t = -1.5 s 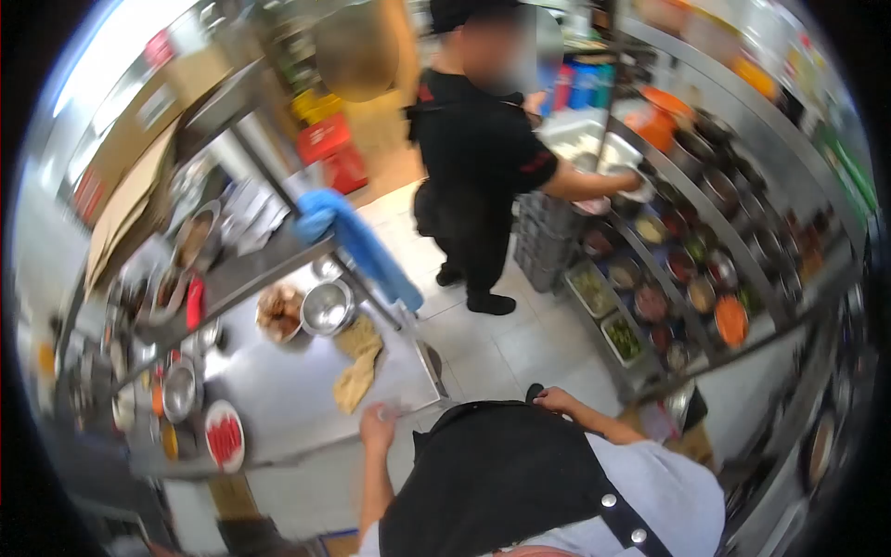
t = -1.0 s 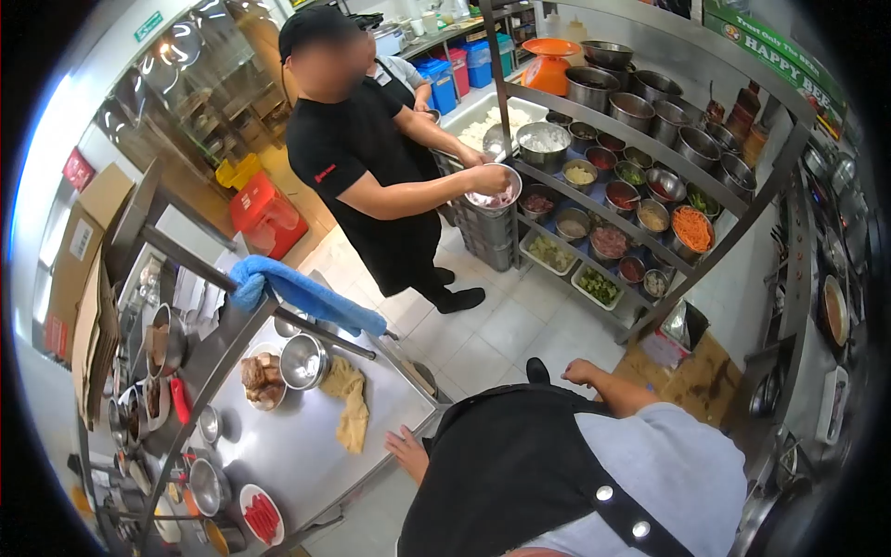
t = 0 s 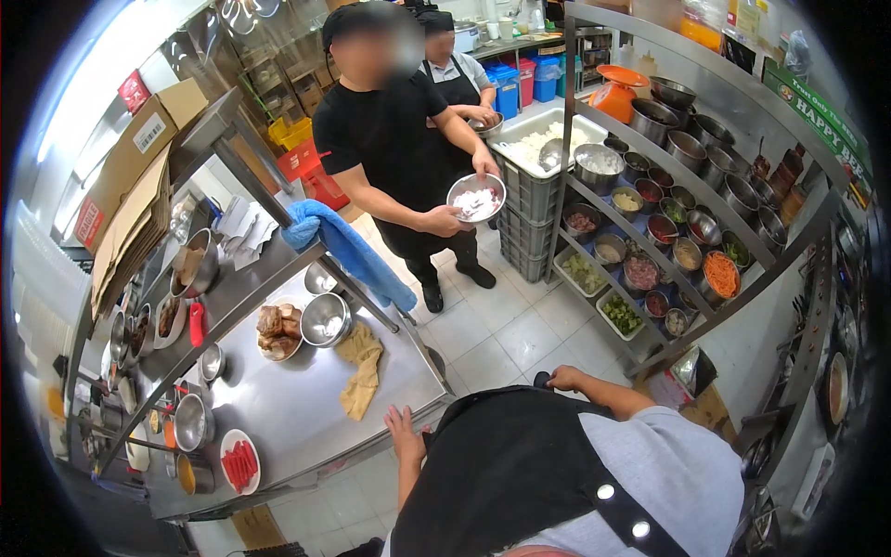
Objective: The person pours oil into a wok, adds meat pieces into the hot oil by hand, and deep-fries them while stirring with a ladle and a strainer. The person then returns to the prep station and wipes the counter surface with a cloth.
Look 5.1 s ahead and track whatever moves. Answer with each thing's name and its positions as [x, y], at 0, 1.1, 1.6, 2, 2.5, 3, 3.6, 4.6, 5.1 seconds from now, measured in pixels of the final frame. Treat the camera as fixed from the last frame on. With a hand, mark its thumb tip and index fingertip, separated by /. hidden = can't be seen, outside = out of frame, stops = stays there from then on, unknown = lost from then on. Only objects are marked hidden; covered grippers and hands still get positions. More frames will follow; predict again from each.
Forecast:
left hand: [427, 428]/[406, 408] [427, 431]/[407, 409] [427, 431]/[407, 408] [426, 430]/[406, 408] [427, 430]/[406, 408] [426, 431]/[406, 408] [426, 431]/[406, 408] [426, 431]/[406, 409] [473, 484]/[456, 476]
right hand: [546, 386]/[551, 384] [550, 393]/[554, 392] [549, 396]/[550, 394] [549, 395]/[551, 394] [550, 395]/[552, 392] [549, 396]/[553, 395] [549, 399]/[549, 395] [507, 400]/[501, 406] [564, 412]/[564, 408]

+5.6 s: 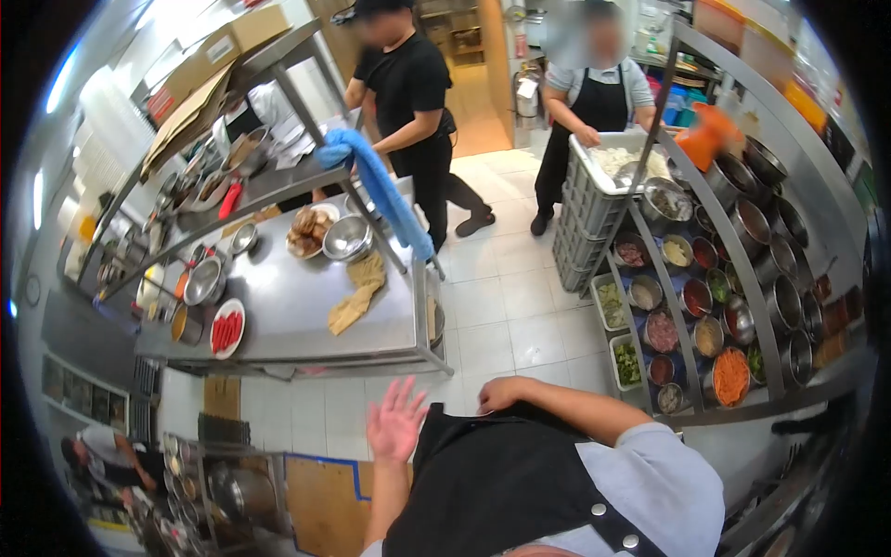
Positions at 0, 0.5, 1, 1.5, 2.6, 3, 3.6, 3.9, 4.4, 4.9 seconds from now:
white cloth: hidden [156, 238] [156, 238] [156, 238] [205, 458] [216, 524] [206, 501] [201, 488] [194, 466] [184, 459]
white plate of red sticks: [227, 329] [227, 329] [227, 329] [227, 329] [227, 329] [227, 329] [221, 332] [221, 329] [232, 302] [227, 306]
left hand: [368, 402]/[397, 380] [412, 489]/[407, 485] [325, 476]/[327, 477] [296, 472]/[293, 471] [190, 466]/[194, 449] [211, 528]/[213, 521] [272, 531]/[275, 533] [252, 501]/[256, 503] [248, 487]/[254, 488] [255, 504]/[262, 503]
right hand: [477, 414]/[486, 409] [511, 409]/[519, 405] [411, 397]/[423, 393] [316, 397]/[321, 390] [196, 455]/[193, 460] [208, 525]/[210, 525] [206, 373]/[208, 369] [209, 358]/[212, 355] [224, 334]/[225, 332] [224, 411]/[225, 403]

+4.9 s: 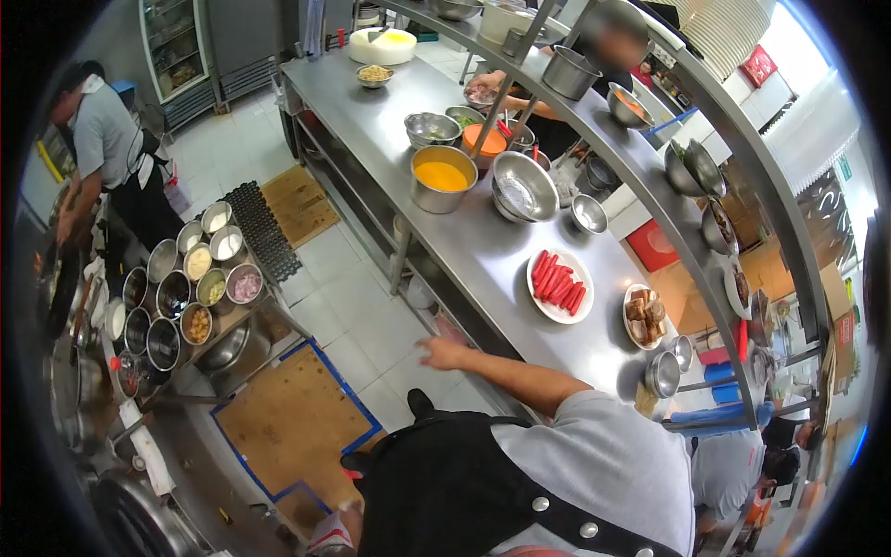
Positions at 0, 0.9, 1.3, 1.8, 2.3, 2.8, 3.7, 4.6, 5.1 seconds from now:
white cloth: [374, 459] [353, 421] [391, 409] [378, 443] [350, 467] [281, 546] outside outside hidden
black wok: [132, 519] [132, 519] [132, 519] [132, 519] [132, 519] [132, 519] [132, 519] [132, 519] [136, 538]
left hand: [340, 486]/[345, 484] [325, 432]/[314, 409] [330, 396]/[333, 381] [328, 439]/[325, 427] [350, 459]/[327, 446] [283, 526]/[279, 524] outside outside outside
right hand: [421, 364]/[421, 348] [356, 380]/[348, 364] [368, 404]/[349, 393] [393, 422]/[355, 391] [425, 397]/[422, 384] [394, 381]/[402, 379] [189, 463]/[199, 470] [180, 457]/[186, 460] [138, 490]/[124, 475]

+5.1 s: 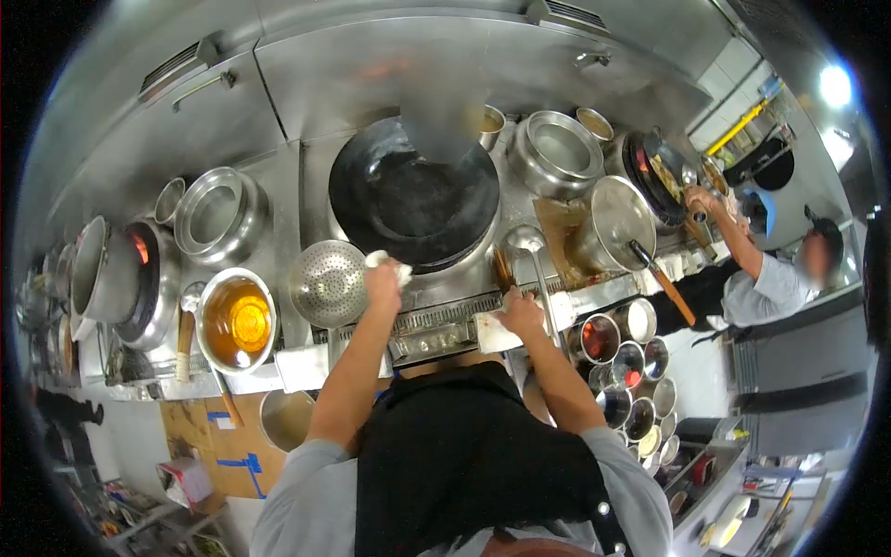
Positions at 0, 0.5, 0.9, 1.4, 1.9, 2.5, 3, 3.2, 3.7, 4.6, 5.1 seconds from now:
white cloth: [388, 266] [338, 249] [369, 248] [346, 258] [392, 265] [399, 263] [401, 265] [402, 269] [409, 271] [410, 387] [582, 263]
black wok: [414, 192] [403, 184] [429, 175] [391, 193] [406, 187] [407, 186] [412, 188] [413, 190] stops
bamboo wok brush: [507, 278] [531, 293] [511, 162] [507, 159] [376, 236] [398, 222] [446, 215] [522, 131] [509, 277] [515, 286] [515, 286]
mesh strainer with wooden handle: [624, 223] [624, 223] [624, 223] [624, 223] [624, 223] [624, 223] [624, 223] [624, 223] [624, 223] [626, 191] [602, 149]
left hand: [393, 260]/[392, 258] [348, 251]/[341, 240] [381, 255]/[359, 236] [354, 253]/[339, 253] [383, 249]/[386, 255] [404, 253]/[402, 257] [397, 248]/[398, 253] [410, 260]/[407, 260] [398, 250]/[408, 259] [423, 382]/[415, 372] [592, 240]/[580, 261]
right hand: [500, 312]/[517, 289] [541, 320]/[542, 298] [514, 174]/[520, 166] [516, 177]/[519, 158] [395, 246]/[388, 227] [416, 226]/[412, 211] [466, 212]/[459, 207] [531, 150]/[539, 139] [529, 300]/[534, 287] [650, 297]/[651, 293] [675, 251]/[678, 226]

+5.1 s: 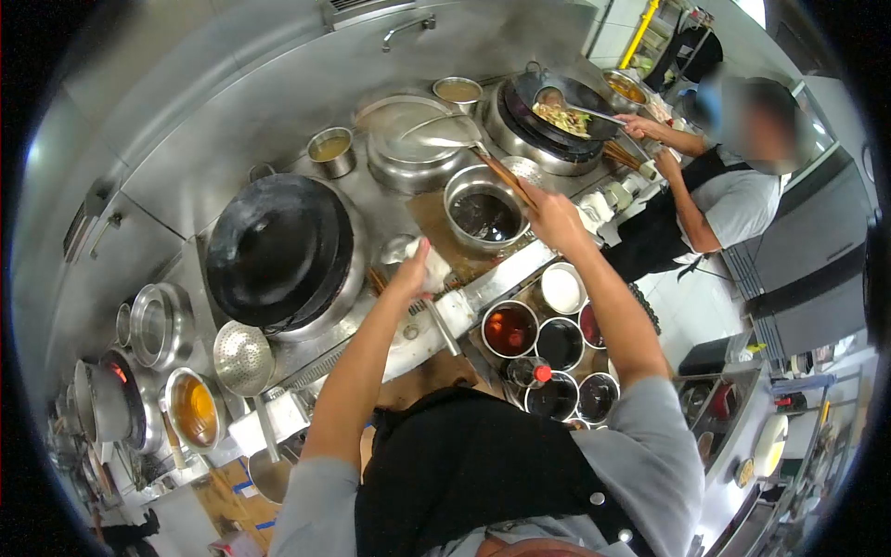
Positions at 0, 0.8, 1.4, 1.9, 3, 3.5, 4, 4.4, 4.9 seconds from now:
white cloth: [430, 266] [420, 193] [209, 159] [165, 209] [222, 204] [171, 194] [409, 197] [427, 268] [278, 327]
mesh strainer with wooden handle: [418, 128] [555, 206] [310, 247] [238, 263] [243, 261] [293, 192] [529, 129] [502, 170] [480, 194]
steel oil pot: [486, 209] [462, 192] [249, 186] [196, 237] [203, 235] [219, 200] [454, 198] [472, 234] [472, 234]
left hand: [425, 239]/[435, 261] [428, 192]/[426, 192] [206, 167]/[205, 159] [165, 223]/[161, 211] [217, 217]/[212, 197] [173, 200]/[164, 188] [416, 203]/[404, 197] [434, 260]/[418, 260] [267, 314]/[276, 316]
right hand: [531, 210]/[523, 177] [585, 334]/[588, 331] [373, 360]/[370, 355] [279, 348]/[283, 346] [282, 341]/[289, 343] [376, 295]/[379, 290] [584, 259]/[593, 260] [558, 290]/[554, 293] [537, 300]/[539, 290]

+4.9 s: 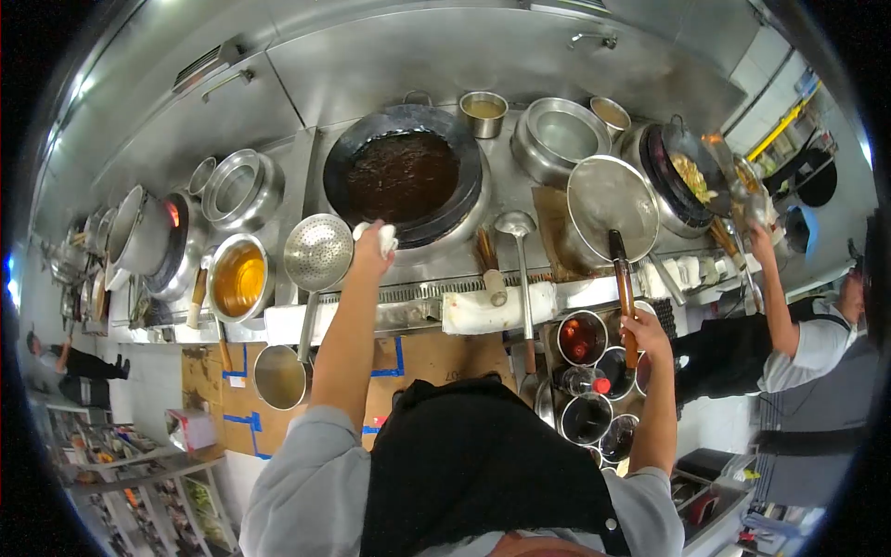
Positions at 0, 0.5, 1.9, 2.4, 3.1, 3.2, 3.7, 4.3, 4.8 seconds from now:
white cloth: [379, 237] [362, 337] [351, 540] outside hidden hidden hidden hidden hidden
steel bowl of raw meat: hidden hidden hidden outside outside outside outside [276, 496] [277, 387]
left hand: [377, 219]/[383, 225] [360, 342]/[363, 327] [346, 553]/[342, 545] outside outside outside outside [297, 504]/[293, 499] [290, 406]/[288, 405]
right hand: [626, 319]/[629, 313] [433, 427]/[440, 408] [451, 451]/[457, 448] [387, 495]/[394, 492] [365, 492]/[374, 491] [369, 495]/[379, 494] [393, 498]/[400, 494] [321, 482]/[318, 474] [293, 410]/[289, 400]

